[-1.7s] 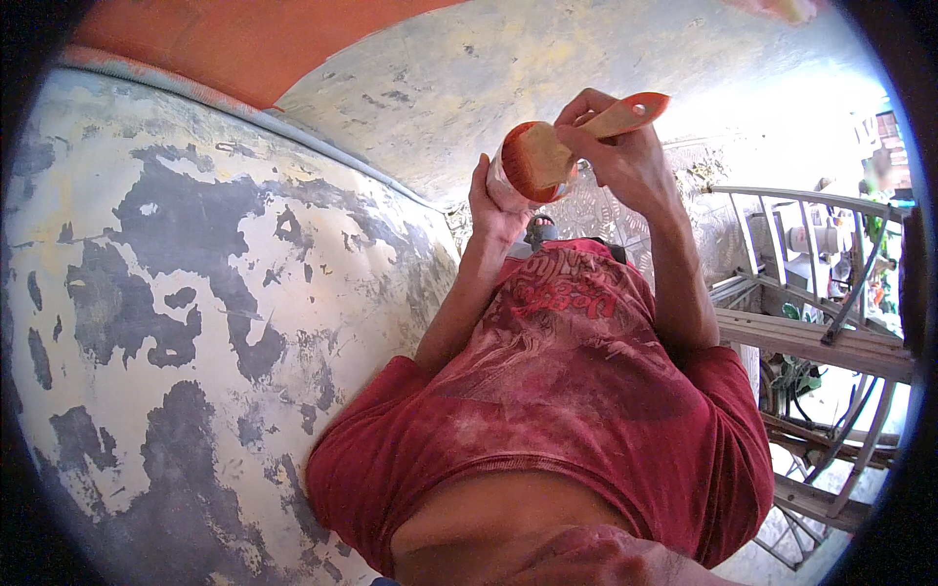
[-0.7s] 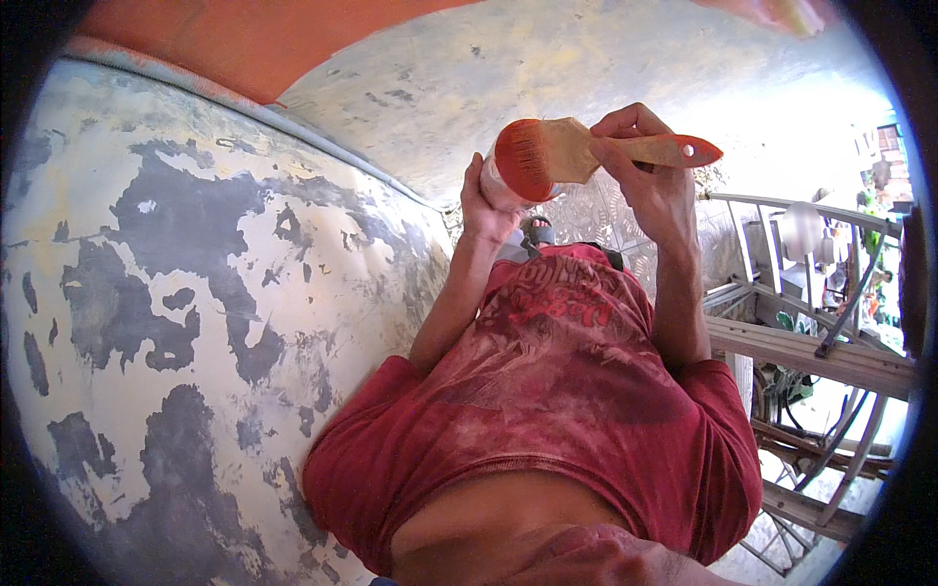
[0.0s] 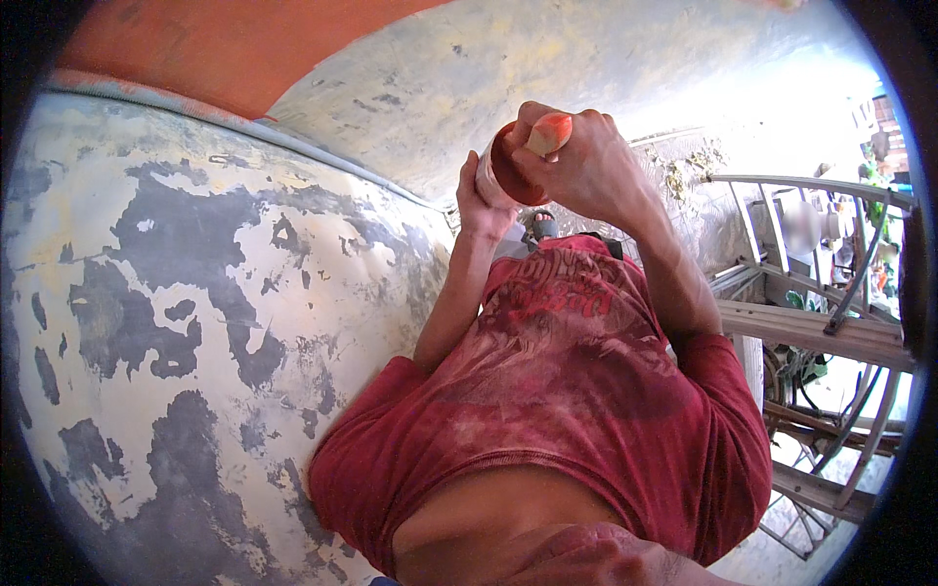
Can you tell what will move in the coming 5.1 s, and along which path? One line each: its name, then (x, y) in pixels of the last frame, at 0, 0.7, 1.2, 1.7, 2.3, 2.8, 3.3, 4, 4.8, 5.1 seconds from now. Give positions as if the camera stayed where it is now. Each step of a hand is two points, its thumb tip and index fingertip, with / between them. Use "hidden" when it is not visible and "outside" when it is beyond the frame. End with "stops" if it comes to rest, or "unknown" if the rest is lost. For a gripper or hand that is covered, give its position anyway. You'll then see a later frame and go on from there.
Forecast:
wooden paintbrush with orange tip: (539, 141) (548, 162) (588, 148) (585, 139) (580, 115) (576, 112) (633, 74) (579, 81) (340, 139) (335, 143)
plastic cup of orange paint: (507, 170) (509, 155) (509, 154) (513, 159) (499, 145) (468, 150) (412, 146) (385, 183) (362, 276) (370, 276)
left hand: (466, 153)/(500, 135) (463, 149)/(503, 133) (460, 150)/(497, 135) (462, 150)/(503, 132) (445, 146)/(489, 126) (439, 153)/(475, 132) (398, 152)/(437, 124) (372, 191)/(404, 159) (355, 282)/(375, 236) (361, 281)/(381, 239)
right hand: (522, 144)/(530, 142) (548, 168)/(531, 141) (565, 147)/(567, 136) (592, 123)/(584, 122) (627, 108)/(591, 108) (608, 104)/(573, 94) (663, 73)/(630, 60) (577, 73)/(567, 55) (322, 145)/(311, 119) (323, 139)/(314, 118)

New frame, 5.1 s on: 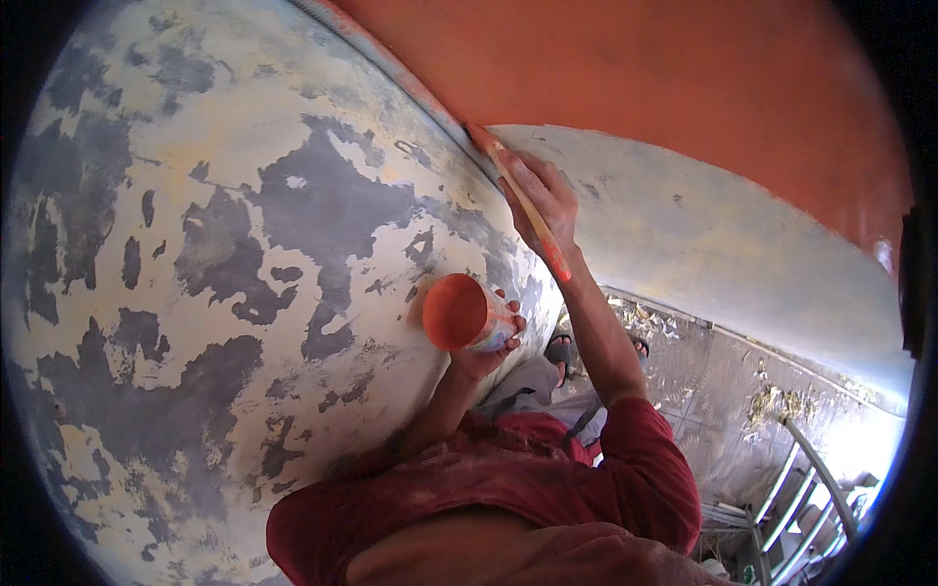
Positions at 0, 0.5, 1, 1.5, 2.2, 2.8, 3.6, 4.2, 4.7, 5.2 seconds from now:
wooden paintbrush with orange tip: (520, 198) (556, 220) (704, 252) (853, 338) (889, 366) (862, 317) hidden hidden hidden hidden
plastic cup of orange paint: (467, 314) (468, 318) (488, 306) (529, 286) (594, 290) (646, 303) (677, 308) (705, 302) (705, 302) (683, 307)
left hand: (458, 312)/(499, 292) (468, 312)/(503, 294) (486, 302)/(527, 285) (532, 282)/(571, 278) (605, 282)/(636, 286) (658, 296)/(680, 301) (688, 300)/(706, 311) (712, 297)/(726, 311) (712, 295)/(726, 312) (692, 297)/(711, 312)
right hand: (514, 184)/(518, 162) (561, 204)/(567, 190) (702, 238)/(723, 226) (855, 315)/(864, 311) (890, 339)/(899, 325) (859, 306)/(870, 293) unknown

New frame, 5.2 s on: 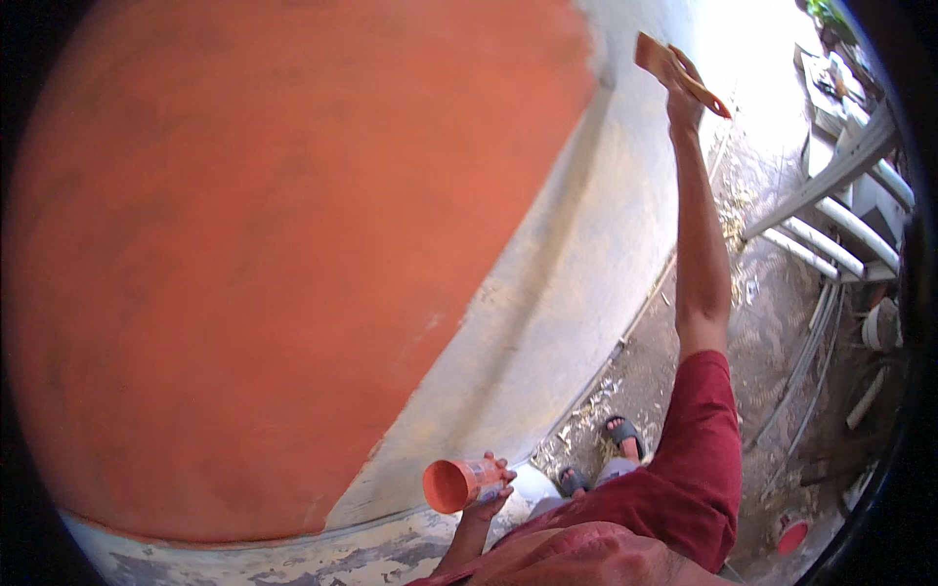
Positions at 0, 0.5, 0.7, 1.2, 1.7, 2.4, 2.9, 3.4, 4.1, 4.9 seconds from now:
wooden paintbrush with orange tip: (680, 75) (428, 455) (566, 243) (378, 504) (585, 238) (596, 242) (345, 526) (382, 473) (415, 471) (338, 520)
plastic cup of orange paint: (460, 483) (446, 507) (447, 526) (420, 544) (418, 544) (413, 548) (431, 562) (434, 564) (448, 568) (457, 567)
left hand: (463, 470)/(486, 455) (447, 497)/(467, 480) (445, 518)/(464, 502) (417, 540)/(429, 520) (415, 540)/(426, 519) (412, 545)/(419, 524) (423, 568)/(431, 545) (424, 570)/(429, 549) (433, 572)/(438, 552) (440, 572)/(445, 552)
right hand: (664, 62)/(663, 48) (435, 427)/(415, 420) (545, 238)/(528, 217) (375, 490)/(358, 482) (558, 235)/(556, 213) (564, 237)/(577, 210) (346, 521)/(322, 521) (369, 472)/(359, 451) (395, 466)/(392, 450) (328, 525)/(319, 513)

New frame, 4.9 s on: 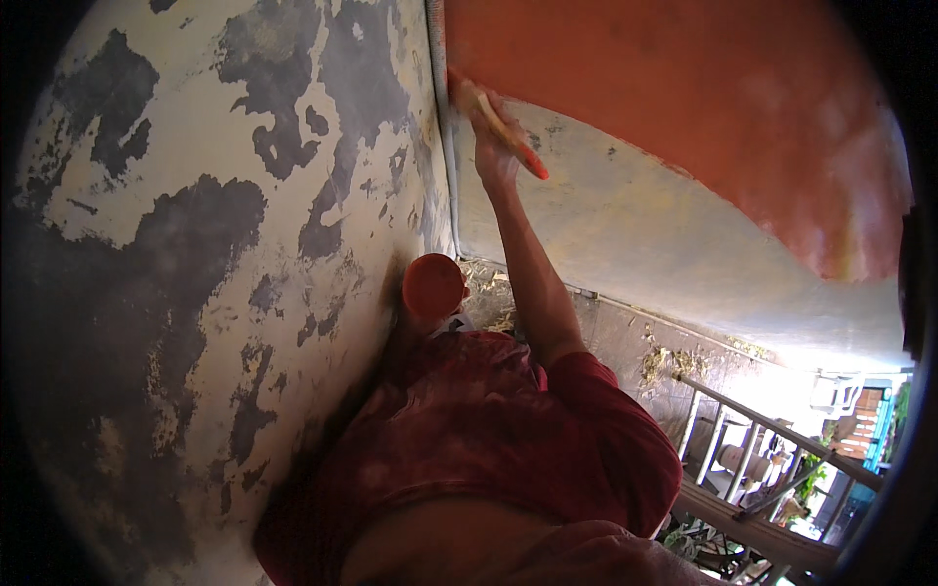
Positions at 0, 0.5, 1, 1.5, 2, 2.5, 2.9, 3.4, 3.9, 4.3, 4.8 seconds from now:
wooden paintbrush with orange tip: (495, 122) (494, 115) (509, 130) (530, 135) (496, 123) (507, 118) (544, 141) (698, 231) (553, 155) (786, 293) (769, 203)
plastic cup of orange paint: (434, 289) (431, 293) (429, 295) (428, 297) (427, 296) (426, 302) (427, 303) (423, 297) (411, 249) (461, 229) (508, 206)
left hand: (406, 273)/(446, 262) (405, 272)/(444, 267) (400, 276)/(438, 268) (394, 282)/(430, 271) (388, 283)/(423, 271) (378, 288)/(412, 276) (375, 290)/(408, 276) (376, 283)/(409, 268) (408, 245)/(441, 233) (464, 225)/(494, 219) (513, 202)/(540, 202)
right hand: (475, 108)/(482, 89) (477, 99)/(493, 77) (491, 111)/(502, 93) (506, 108)/(518, 87) (487, 120)/(497, 99) (490, 96)/(506, 78) (522, 115)/(537, 99) (695, 208)/(699, 199) (552, 150)/(558, 127) (792, 271)/(795, 271) (759, 189)/(771, 169)

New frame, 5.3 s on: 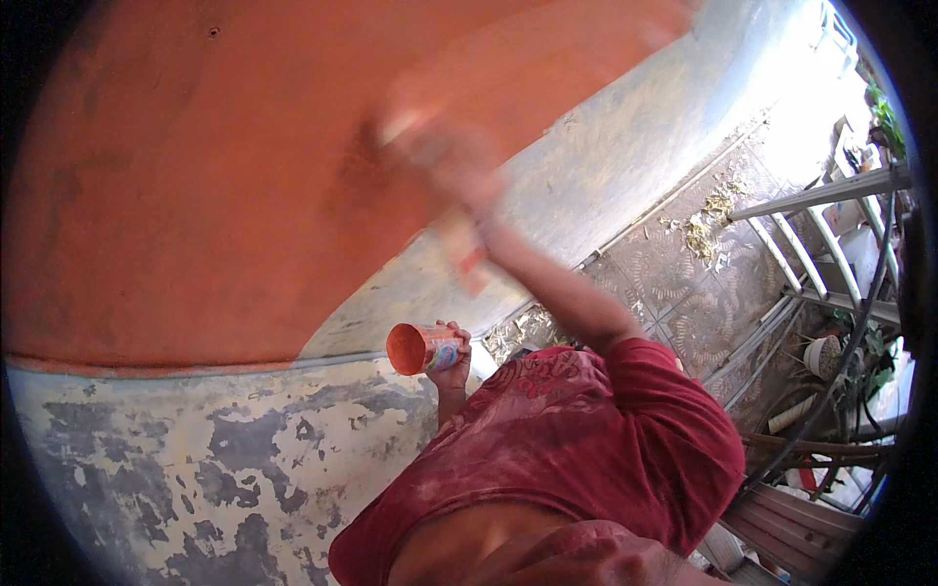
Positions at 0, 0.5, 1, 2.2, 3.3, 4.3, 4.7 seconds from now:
wooden paintbrush with orange tip: (432, 190) (697, 27) (248, 359) outside (617, 61) (631, 97) (703, 75)
plastic cup of orange paint: (422, 349) (418, 346) (386, 349) (391, 340) (489, 278) (476, 278) (475, 285)
left hand: (420, 345)/(438, 322) (412, 346)/(431, 322) (378, 354)/(392, 329) (380, 341)/(399, 321) (482, 275)/(503, 255) (476, 274)/(495, 254) (474, 278)/(495, 259)
right hand: (430, 155)/(414, 125) (677, 7)/outside (246, 313)/(224, 294) outside (621, 39)/(619, 20) (626, 95)/(618, 75) (697, 69)/(697, 61)

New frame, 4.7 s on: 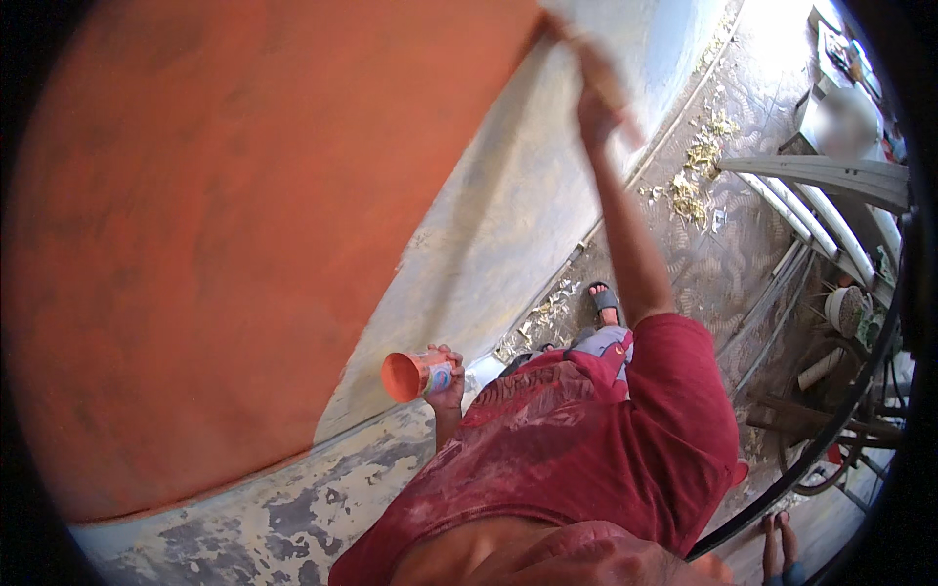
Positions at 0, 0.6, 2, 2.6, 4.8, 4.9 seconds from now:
wooden paintbrush with orange tip: (594, 76) (654, 52) (560, 114) (424, 298) (411, 367) (407, 392)
plastic cup of orange paint: (416, 375) (413, 390) (368, 427) (379, 441) (374, 451) (380, 446)
left hand: (414, 369)/(430, 345) (412, 382)/(423, 357) (365, 421)/(374, 403) (378, 438)/(384, 415) (372, 448)/(379, 427) (379, 442)/(388, 422)
right hand: (581, 73)/(581, 57) (628, 41)/(629, 26) (530, 101)/(517, 79) (425, 299)/(409, 285) (409, 341)/(400, 327) (400, 379)/(390, 378)

